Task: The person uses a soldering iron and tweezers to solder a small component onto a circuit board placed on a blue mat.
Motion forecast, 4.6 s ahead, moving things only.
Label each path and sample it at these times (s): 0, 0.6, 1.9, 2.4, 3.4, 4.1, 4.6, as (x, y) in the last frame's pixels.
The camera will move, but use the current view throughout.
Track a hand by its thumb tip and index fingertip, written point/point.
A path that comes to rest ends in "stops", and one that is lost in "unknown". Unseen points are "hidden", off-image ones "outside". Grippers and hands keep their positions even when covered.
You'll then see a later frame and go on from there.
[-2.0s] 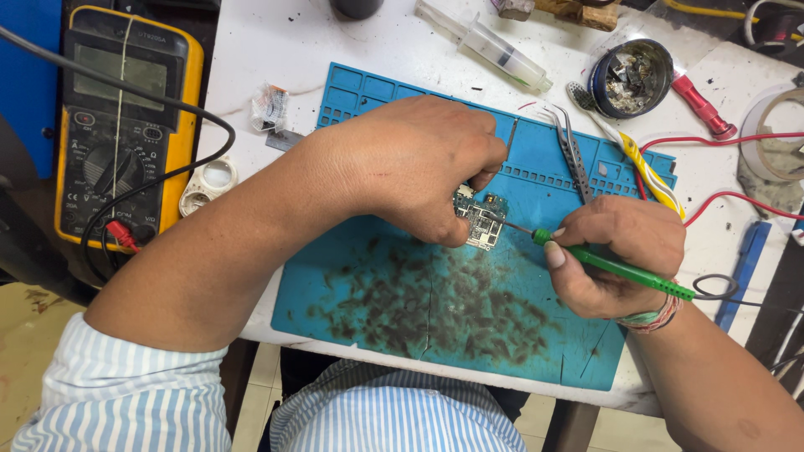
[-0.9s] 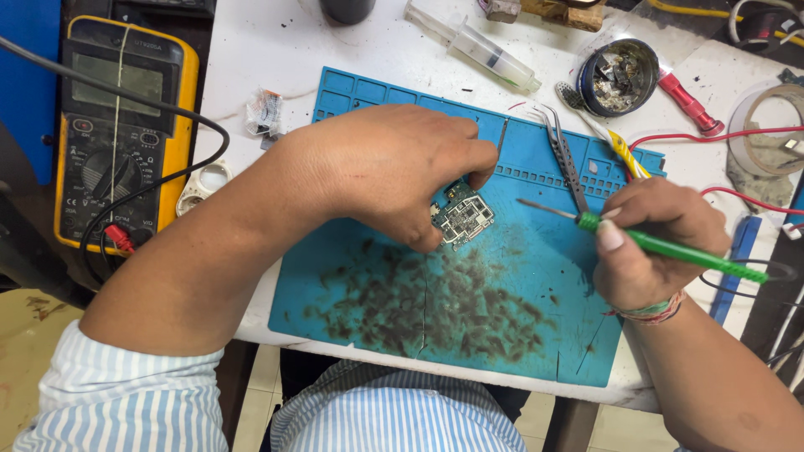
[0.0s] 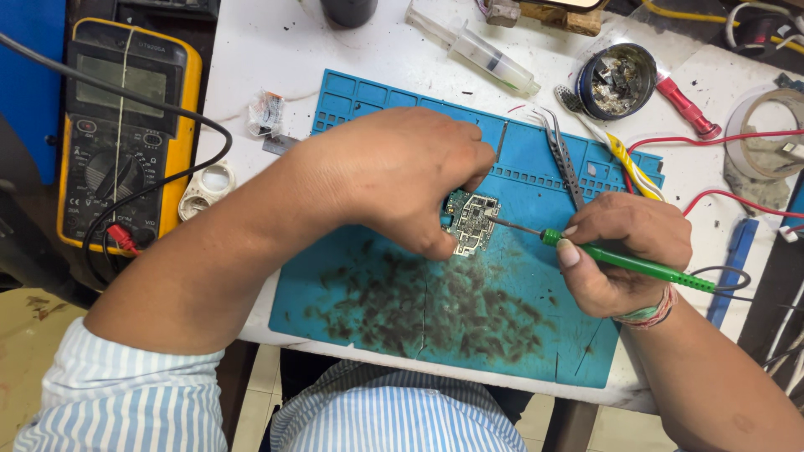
green soldering iron: (595, 254) (570, 258) (568, 261) (567, 260) (615, 261) (702, 227) (624, 252)
left hand: (437, 244)/(454, 187) (439, 241)/(465, 187) (438, 240)/(464, 185) (439, 239)/(464, 185) (440, 241)/(449, 191) (443, 256)/(487, 204) (449, 218)/(459, 181)
right hand: (566, 237)/(580, 232) (535, 247)/(550, 239) (533, 248)/(546, 240) (534, 247)/(547, 241) (586, 243)/(598, 236) (691, 218)/(691, 215) (597, 237)/(610, 229)

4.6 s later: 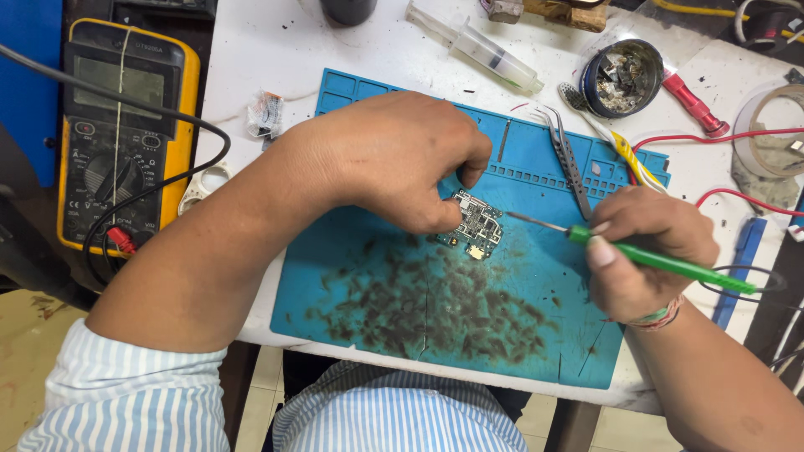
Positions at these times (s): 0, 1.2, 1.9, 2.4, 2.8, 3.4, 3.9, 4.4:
green soldering iron: (628, 251) (567, 273) (566, 272) (576, 275) (611, 252) (666, 233) hidden hidden
small circuit board: (472, 225) (472, 226) (473, 226) (476, 227) (474, 227) (475, 232) (470, 234) (462, 245)
left hand: (449, 217)/(460, 180) (437, 222)/(451, 183) (436, 223)/(448, 182) (437, 224)/(452, 183) (439, 220)/(451, 185) (443, 239)/(450, 188) (438, 260)/(457, 190) (432, 260)/(458, 194)
right hand: (600, 237)/(613, 228) (528, 258)/(540, 252) (528, 257)/(539, 251) (539, 258)/(551, 252) (578, 227)/(592, 225) (633, 201)/(646, 206) outside outside

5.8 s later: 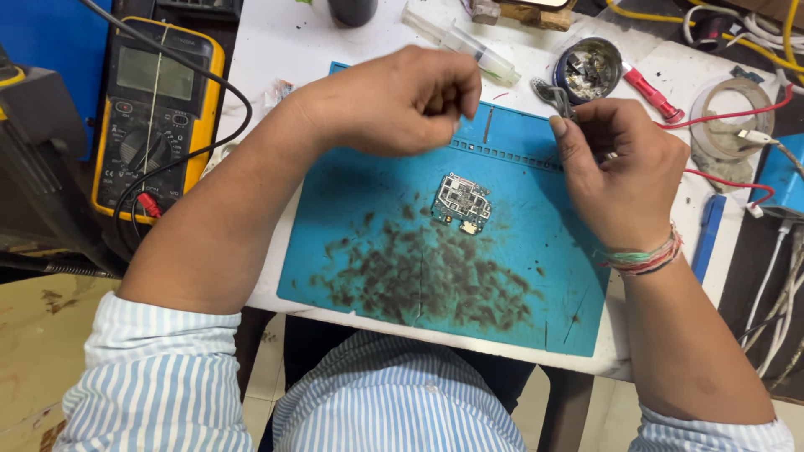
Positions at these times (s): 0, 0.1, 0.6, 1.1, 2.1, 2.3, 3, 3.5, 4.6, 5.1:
small circuit board: (461, 203) (461, 203) (448, 220) (449, 212) (452, 152) (458, 168) (478, 163) (478, 177) (471, 186) (472, 182)
curved metal tweezers: (574, 121) (570, 126) (498, 241) (554, 142) (549, 144) (553, 140) (532, 158) (510, 186) (523, 176) (543, 165)
left hand: (449, 123)/(462, 111) (465, 100)/(471, 92) (428, 89)/(444, 78) (444, 240)/(436, 164) (428, 151)/(412, 152) (430, 184)/(434, 173) (457, 164)/(449, 167) (466, 174)/(456, 180) (465, 177)/(453, 188) (465, 174)/(449, 185)
right hand: (556, 123)/(574, 123) (556, 129)/(569, 119) (490, 243)/(487, 235) (539, 148)/(542, 130) (533, 142)/(538, 126) (535, 140)/(541, 125) (510, 170)/(524, 142) (502, 185)/(508, 161) (494, 185)/(510, 161) (506, 166)/(521, 158)

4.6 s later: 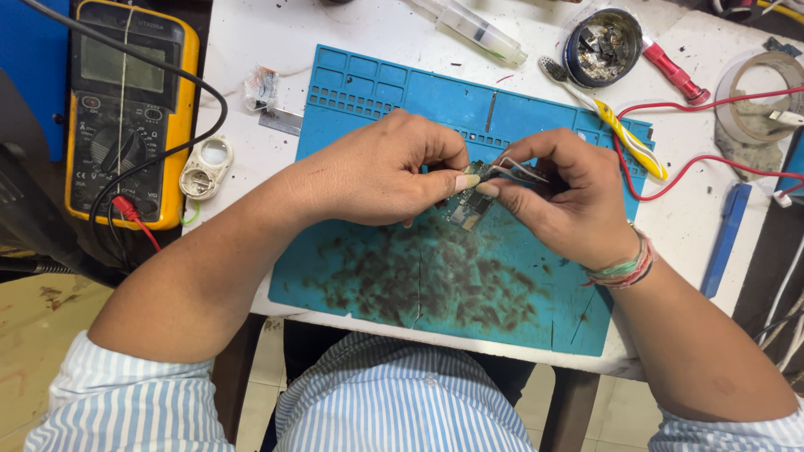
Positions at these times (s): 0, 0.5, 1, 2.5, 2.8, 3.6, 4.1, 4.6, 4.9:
small circuit board: (470, 197) (471, 194) (419, 153) (417, 166) stops
curved metal tweezers: (528, 175) (549, 162) (517, 196) (567, 115) (559, 101) (555, 102) (574, 113) (528, 188) (524, 190)
left hand: (465, 183)/(452, 192) (465, 179)/(447, 190) (409, 142)/(391, 140) (438, 107)/(436, 72) (433, 89)/(452, 35) (420, 92)/(454, 38) (426, 104)/(457, 54) (450, 202)/(450, 182) (453, 199)/(449, 177)
right hand: (496, 187)/(514, 162) (509, 167)/(526, 158) (506, 205)/(494, 187) (564, 121)/(558, 100) (556, 106)/(559, 91) (553, 103)/(548, 86) (564, 117)/(565, 108) (522, 194)/(523, 182) (526, 195)/(526, 187)

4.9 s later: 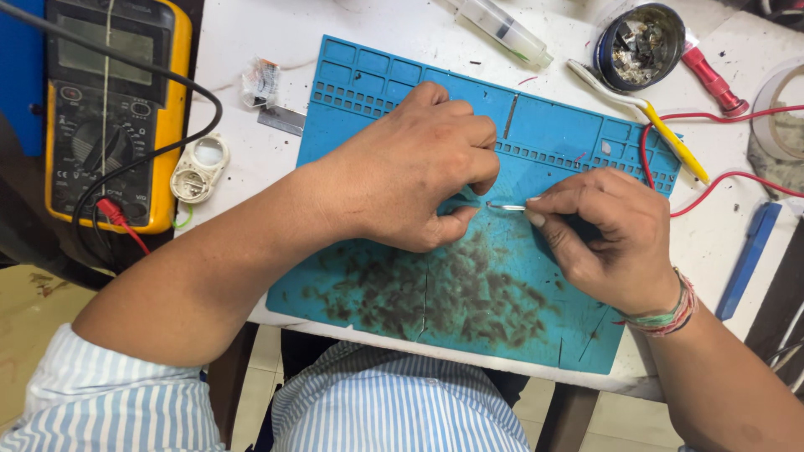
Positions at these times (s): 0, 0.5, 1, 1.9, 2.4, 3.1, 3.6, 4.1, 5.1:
curved metal tweezers: (539, 210) (542, 209) (538, 211) (538, 207) (561, 208) (564, 202) (579, 207) (573, 207) (587, 261)
left hand: (463, 217)/(460, 196) (462, 195)/(471, 168) (453, 37)/(449, 42) (506, 298)/(493, 285) (503, 226)/(526, 181) (462, 141)/(501, 132) (472, 203)/(481, 167) (480, 210)/(488, 173) (468, 201)/(490, 178)
right hand: (540, 214)/(542, 207) (543, 213)/(543, 208) (546, 224)/(537, 214) (544, 214)/(541, 206) (541, 215)/(545, 201) (556, 206)/(549, 189) (560, 212)/(558, 195) (558, 214)/(562, 199) (575, 268)/(576, 243)

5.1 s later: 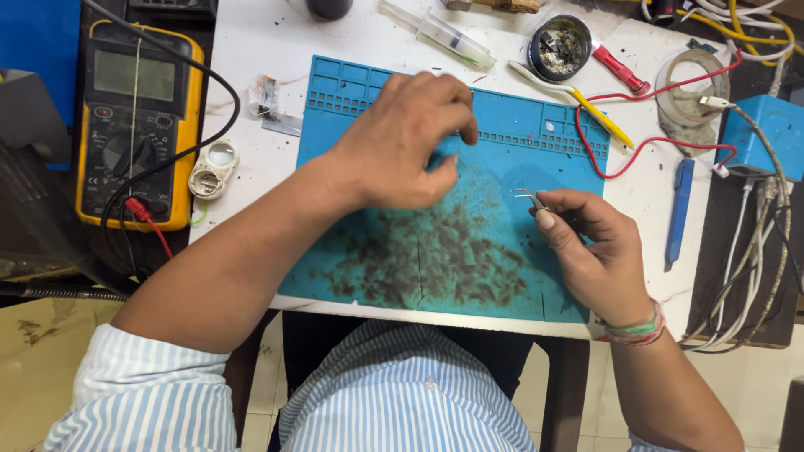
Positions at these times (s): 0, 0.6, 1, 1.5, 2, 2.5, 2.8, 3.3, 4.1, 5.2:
curved metal tweezers: (550, 212) (542, 363) (545, 365) (570, 359) (558, 342) (558, 343) (561, 349) (647, 364) (655, 276) (532, 361)
left hand: (444, 168)/(459, 145) (439, 151)/(452, 146) (450, 145)/(460, 134) (450, 140)/(457, 134) (451, 145)/(454, 135) (452, 144)/(454, 138) (454, 145)/(454, 135) (463, 147)/(463, 138) (489, 179)/(497, 142) (434, 124)/(418, 127)
right hand: (541, 219)/(539, 200) (537, 346)/(545, 335) (543, 359)/(549, 353) (570, 359)/(575, 346) (567, 348)/(576, 351) (585, 358)/(578, 358) (579, 352)/(583, 345) (643, 345)/(649, 346) (654, 263)/(662, 253) (525, 355)/(525, 343)

